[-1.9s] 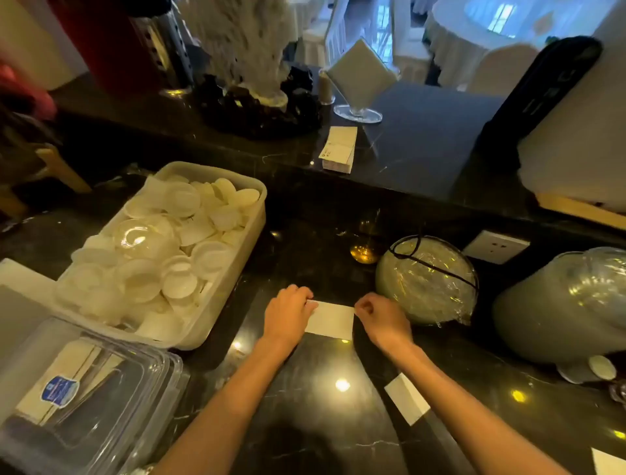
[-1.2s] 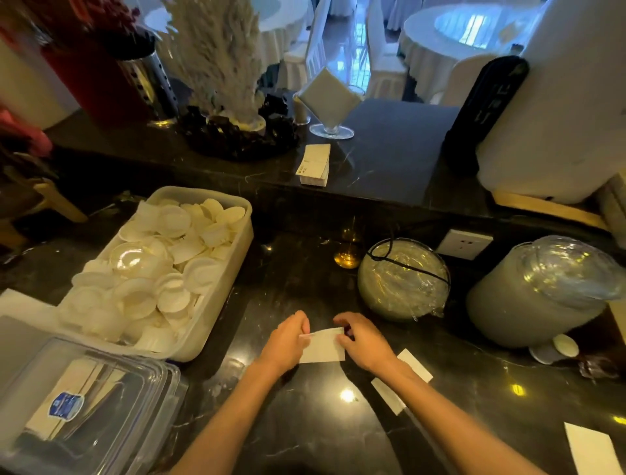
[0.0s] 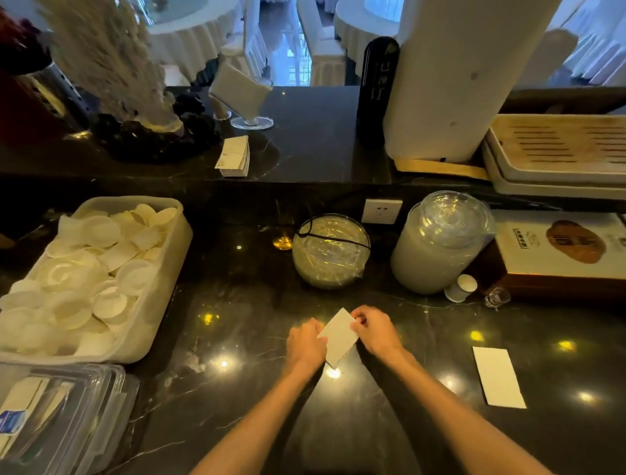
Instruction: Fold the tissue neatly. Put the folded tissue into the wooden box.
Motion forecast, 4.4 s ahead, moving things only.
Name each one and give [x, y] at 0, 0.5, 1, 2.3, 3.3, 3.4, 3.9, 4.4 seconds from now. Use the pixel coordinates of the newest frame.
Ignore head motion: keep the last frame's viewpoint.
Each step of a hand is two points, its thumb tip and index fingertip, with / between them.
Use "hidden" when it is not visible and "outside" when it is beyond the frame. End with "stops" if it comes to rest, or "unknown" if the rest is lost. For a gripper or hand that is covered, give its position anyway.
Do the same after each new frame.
white folded tissue: [338, 337] [343, 351] [459, 372] [533, 461] outside outside outside outside
left hand: [323, 337]/[324, 338] [328, 352]/[327, 346] [456, 355]/[468, 338] [540, 450]/[539, 418] outside outside outside outside
right hand: [355, 323]/[351, 317] [361, 342]/[356, 335] [476, 384]/[479, 377] outside/[556, 471] outside outside outside outside

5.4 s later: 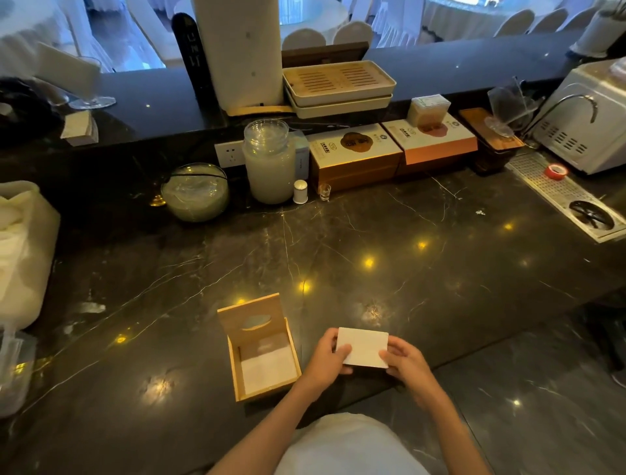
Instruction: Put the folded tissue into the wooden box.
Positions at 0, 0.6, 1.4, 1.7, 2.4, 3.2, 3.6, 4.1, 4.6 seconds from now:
white folded tissue: [362, 348] [300, 350] [266, 348] [237, 376] [254, 391] [230, 393] [229, 392] [226, 398] [251, 382]
left hand: [349, 343]/[349, 332] [293, 328]/[297, 323] [238, 378]/[230, 344] [238, 380]/[231, 345] [236, 383]/[230, 349] [237, 381]/[230, 348] [236, 383]/[230, 349] [240, 386]/[230, 353] [237, 384]/[247, 367]
right hand: [381, 353]/[376, 340] [318, 335]/[312, 327] [289, 342]/[287, 324] [272, 353]/[256, 340] [265, 364]/[258, 359] [259, 377]/[253, 355] [255, 373]/[256, 357] [258, 383]/[252, 371] [261, 407]/[259, 394]

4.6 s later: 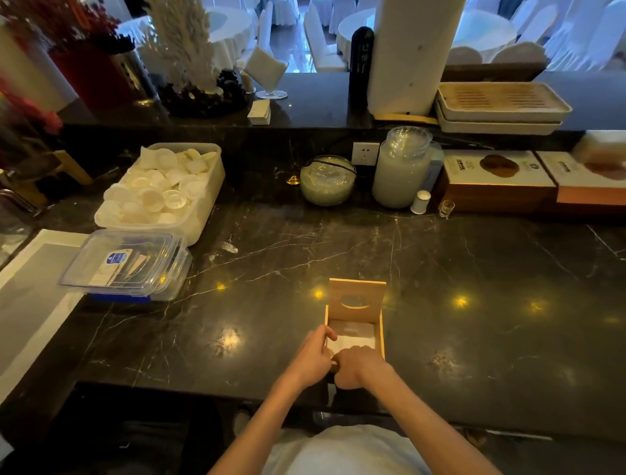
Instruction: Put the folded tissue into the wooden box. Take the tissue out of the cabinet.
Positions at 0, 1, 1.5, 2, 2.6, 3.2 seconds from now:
white folded tissue: [352, 344] [353, 351] [336, 344] stops
wooden tissue box with lid: [354, 333] [352, 334] [352, 334] [351, 337] [341, 333] [328, 327]
left hand: [325, 348]/[337, 337] [334, 352]/[334, 350] [342, 361]/[340, 366] [350, 367]/[337, 368] [325, 349]/[313, 332] [309, 356]/[296, 339]
right hand: [341, 377]/[339, 367] [360, 345]/[373, 355] [359, 351]/[375, 374] [363, 362]/[366, 371] [365, 331]/[357, 316] [364, 350]/[363, 326]

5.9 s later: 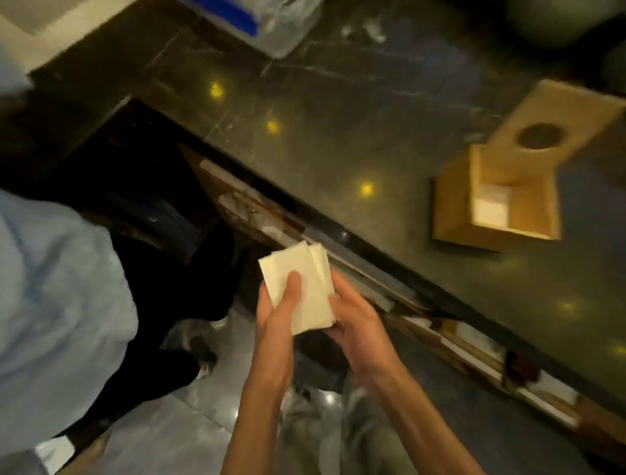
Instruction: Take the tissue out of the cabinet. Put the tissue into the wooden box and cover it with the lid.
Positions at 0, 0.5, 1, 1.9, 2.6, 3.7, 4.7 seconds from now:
stack of white tissues: [298, 287] outside outside [611, 293] [617, 288] [625, 301] outside
left hand: [302, 274]/[294, 264] outside unknown

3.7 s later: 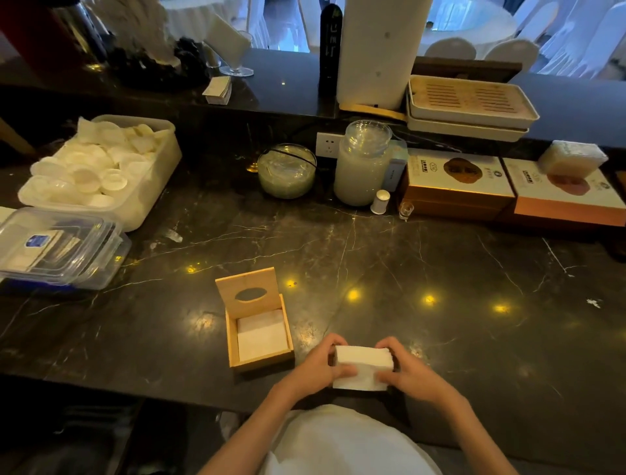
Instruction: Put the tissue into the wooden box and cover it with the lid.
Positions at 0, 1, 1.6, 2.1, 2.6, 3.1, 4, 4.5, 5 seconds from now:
stack of white tissues: [362, 367] [272, 307] [258, 330] [264, 340] [263, 342] [261, 342] [265, 337] [260, 342] [259, 342]
left hand: [357, 367]/[349, 347] [204, 310]/[201, 300] [230, 343]/[226, 310] [231, 341]/[227, 309] [234, 339]/[228, 308] [233, 340]/[227, 308] [243, 341]/[248, 322] [237, 346]/[241, 334] [239, 345]/[245, 337]
right hand: [377, 375]/[375, 353] [269, 306]/[261, 296] [249, 325]/[233, 314] [254, 333]/[250, 328] [257, 339]/[251, 332] [245, 340]/[245, 326] [261, 364]/[275, 356] [250, 325]/[272, 323] [251, 333]/[281, 328]

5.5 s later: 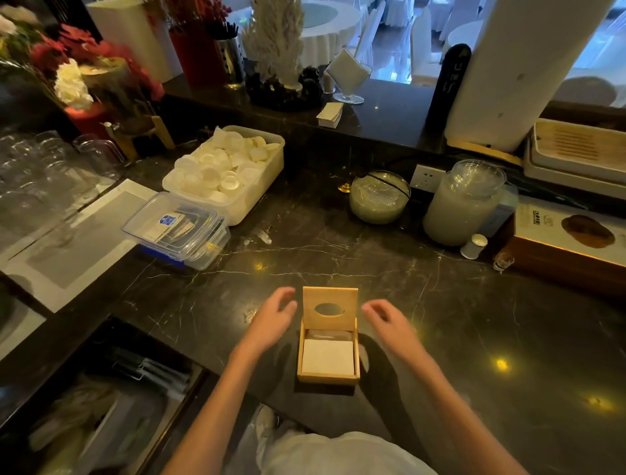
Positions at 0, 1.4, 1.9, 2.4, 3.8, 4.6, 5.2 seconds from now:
wooden tissue box with lid: [329, 346] [323, 352] [326, 351] [328, 353] [329, 349] [329, 347] [314, 297]
stack of white tissues: [328, 356] hidden [330, 347] [332, 341] [329, 344] [335, 352] [335, 352]
left hand: [295, 303]/[297, 288] [310, 358]/[312, 337] [311, 357]/[315, 339] [323, 334]/[324, 337] [322, 327]/[325, 340] [310, 325]/[317, 318] [296, 280]/[297, 272]
right hand: [363, 307]/[360, 305] [321, 347]/[318, 340] [335, 350]/[335, 351] [338, 342]/[337, 344] [338, 334]/[336, 344] [346, 329]/[340, 321] [339, 281]/[334, 282]

